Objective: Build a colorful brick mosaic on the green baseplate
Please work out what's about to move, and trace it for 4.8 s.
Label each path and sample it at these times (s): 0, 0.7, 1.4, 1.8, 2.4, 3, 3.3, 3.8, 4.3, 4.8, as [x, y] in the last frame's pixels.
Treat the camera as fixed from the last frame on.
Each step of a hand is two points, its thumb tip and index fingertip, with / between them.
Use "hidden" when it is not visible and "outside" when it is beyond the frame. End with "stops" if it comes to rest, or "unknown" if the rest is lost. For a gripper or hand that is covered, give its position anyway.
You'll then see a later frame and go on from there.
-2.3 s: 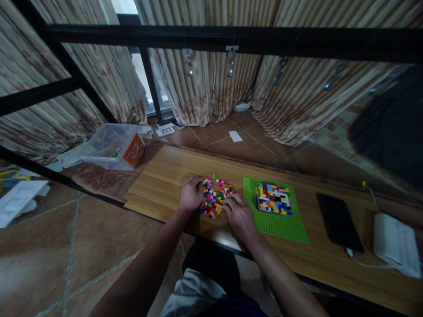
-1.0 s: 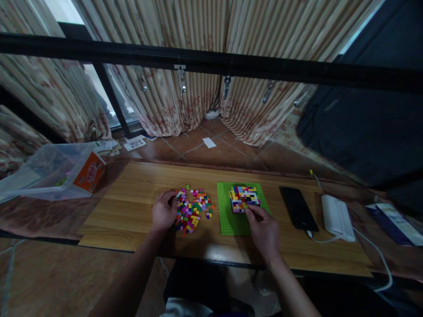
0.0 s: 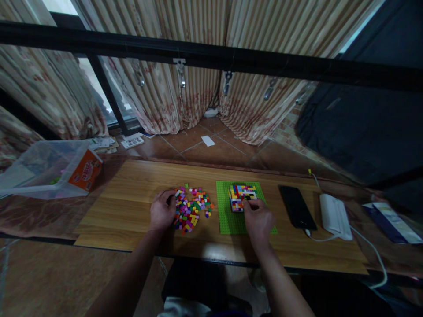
small light pink brick: hidden hidden hidden hidden hidden [211, 206] [220, 217] [229, 243] [242, 278] [273, 303]
small green brick: hidden hidden hidden hidden hidden hidden [221, 222] [233, 249] [247, 285] [280, 297]
left hand: [173, 198]/[177, 195] [174, 198]/[178, 195] [173, 198]/[178, 195] [174, 198]/[178, 196] [174, 199]/[178, 195] [174, 197]/[177, 195] [167, 194]/[168, 193] [230, 248]/[228, 244] [249, 286]/[243, 281] [281, 293]/[268, 294]
right hand: [246, 200]/[246, 205] [248, 194]/[257, 191] [247, 197]/[254, 191] [212, 217]/[210, 212] [207, 206]/[207, 208] [214, 211]/[213, 207] [224, 223]/[221, 219] [232, 255]/[226, 254] [247, 295]/[242, 296] [286, 308]/[272, 301]

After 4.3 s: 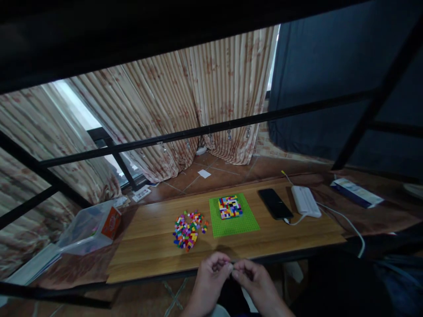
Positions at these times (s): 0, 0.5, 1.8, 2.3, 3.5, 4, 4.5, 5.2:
small light pink brick: [229, 263] [243, 267] hidden hidden hidden hidden hidden hidden
small green brick: [233, 267] [248, 262] hidden hidden hidden hidden hidden hidden
left hand: [232, 266]/[232, 267] [243, 255]/[242, 264] [220, 247]/[221, 251] [219, 247]/[221, 251] [218, 238]/[219, 241] [233, 213]/[236, 219] [231, 212]/[231, 219] [224, 208]/[227, 205]
right hand: [231, 272]/[233, 279] [248, 264]/[247, 270] [228, 208]/[228, 209] [230, 210]/[226, 209] [235, 206]/[232, 199] [233, 219]/[231, 218] [237, 214]/[236, 212] [243, 202]/[242, 204]

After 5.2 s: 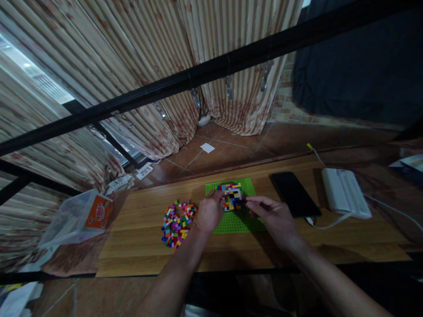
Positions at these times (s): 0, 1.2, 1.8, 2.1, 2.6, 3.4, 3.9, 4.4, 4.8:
left hand: [222, 200]/[225, 196] [221, 201]/[227, 187] [223, 210]/[225, 195] [234, 226]/[238, 223] [225, 216]/[227, 214] [222, 203]/[224, 198] [220, 199]/[223, 194] [222, 198]/[221, 192] [217, 200]/[218, 192]
right hand: [247, 202]/[245, 200] [247, 201]/[244, 200] [242, 207]/[241, 210] [233, 220]/[232, 222] [233, 219]/[232, 212] [237, 213]/[235, 213] [236, 213]/[235, 213] [237, 214]/[234, 216] [236, 217]/[236, 217]

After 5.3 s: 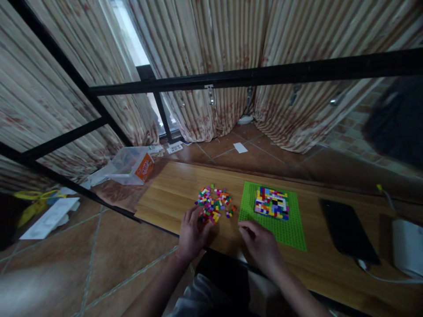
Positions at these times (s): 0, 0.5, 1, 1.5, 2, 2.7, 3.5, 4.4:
small lavender brick: hidden hidden [245, 215] [297, 225] [268, 194] hidden hidden hidden
left hand: [208, 221]/[205, 208] [201, 211]/[202, 204] stops
right hand: [242, 227]/[236, 225] [224, 209]/[223, 211] [244, 217]/[244, 217] [298, 221]/[296, 220] [271, 199]/[267, 200] [266, 204]/[254, 191] [263, 202]/[263, 197] [262, 201]/[262, 201]

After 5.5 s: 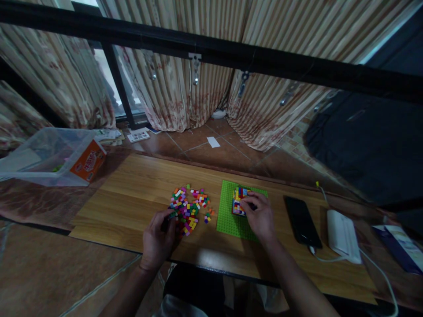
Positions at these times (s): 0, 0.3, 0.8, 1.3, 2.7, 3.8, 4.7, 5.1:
small light blue brick: [171, 217] [171, 214] [217, 242] [233, 254] hidden hidden [238, 206] [239, 212]
small orange brick: hidden hidden hidden hidden hidden hidden [234, 203] [241, 208]
left hand: [174, 219]/[173, 214] [171, 218]/[172, 210] [220, 249]/[215, 243] [233, 255]/[228, 257] [237, 218]/[242, 216] [231, 203]/[235, 194] [240, 209]/[233, 194] [245, 213]/[240, 209]
right hand: [242, 200]/[241, 203] [242, 201]/[240, 203] [228, 238]/[219, 237] [239, 251]/[231, 258] [248, 218]/[242, 212] [249, 210]/[237, 199] [248, 208]/[241, 201] [246, 212]/[240, 212]

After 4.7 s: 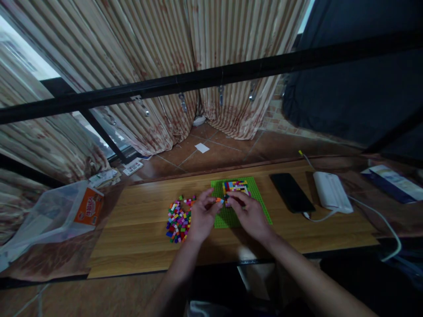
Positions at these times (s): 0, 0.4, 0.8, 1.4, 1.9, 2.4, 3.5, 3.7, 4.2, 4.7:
small light blue brick: [222, 202] [222, 206] [223, 211] [235, 200] [224, 197] [226, 199] hidden hidden hidden hidden
left hand: [223, 203]/[216, 192] [224, 205]/[223, 203] [216, 207]/[216, 208] [186, 207]/[190, 207] [221, 200]/[227, 198] [224, 202]/[229, 197] [221, 218]/[223, 206] [207, 227]/[212, 218] [188, 230]/[194, 223] [177, 222]/[181, 214]
right hand: [230, 200]/[225, 196] [225, 204]/[222, 206] [223, 207]/[223, 213] [234, 202]/[232, 201] [226, 197]/[225, 197] [229, 200]/[227, 197] [225, 205]/[223, 198] [204, 203]/[203, 201] [196, 199]/[194, 200] [196, 202]/[194, 202]

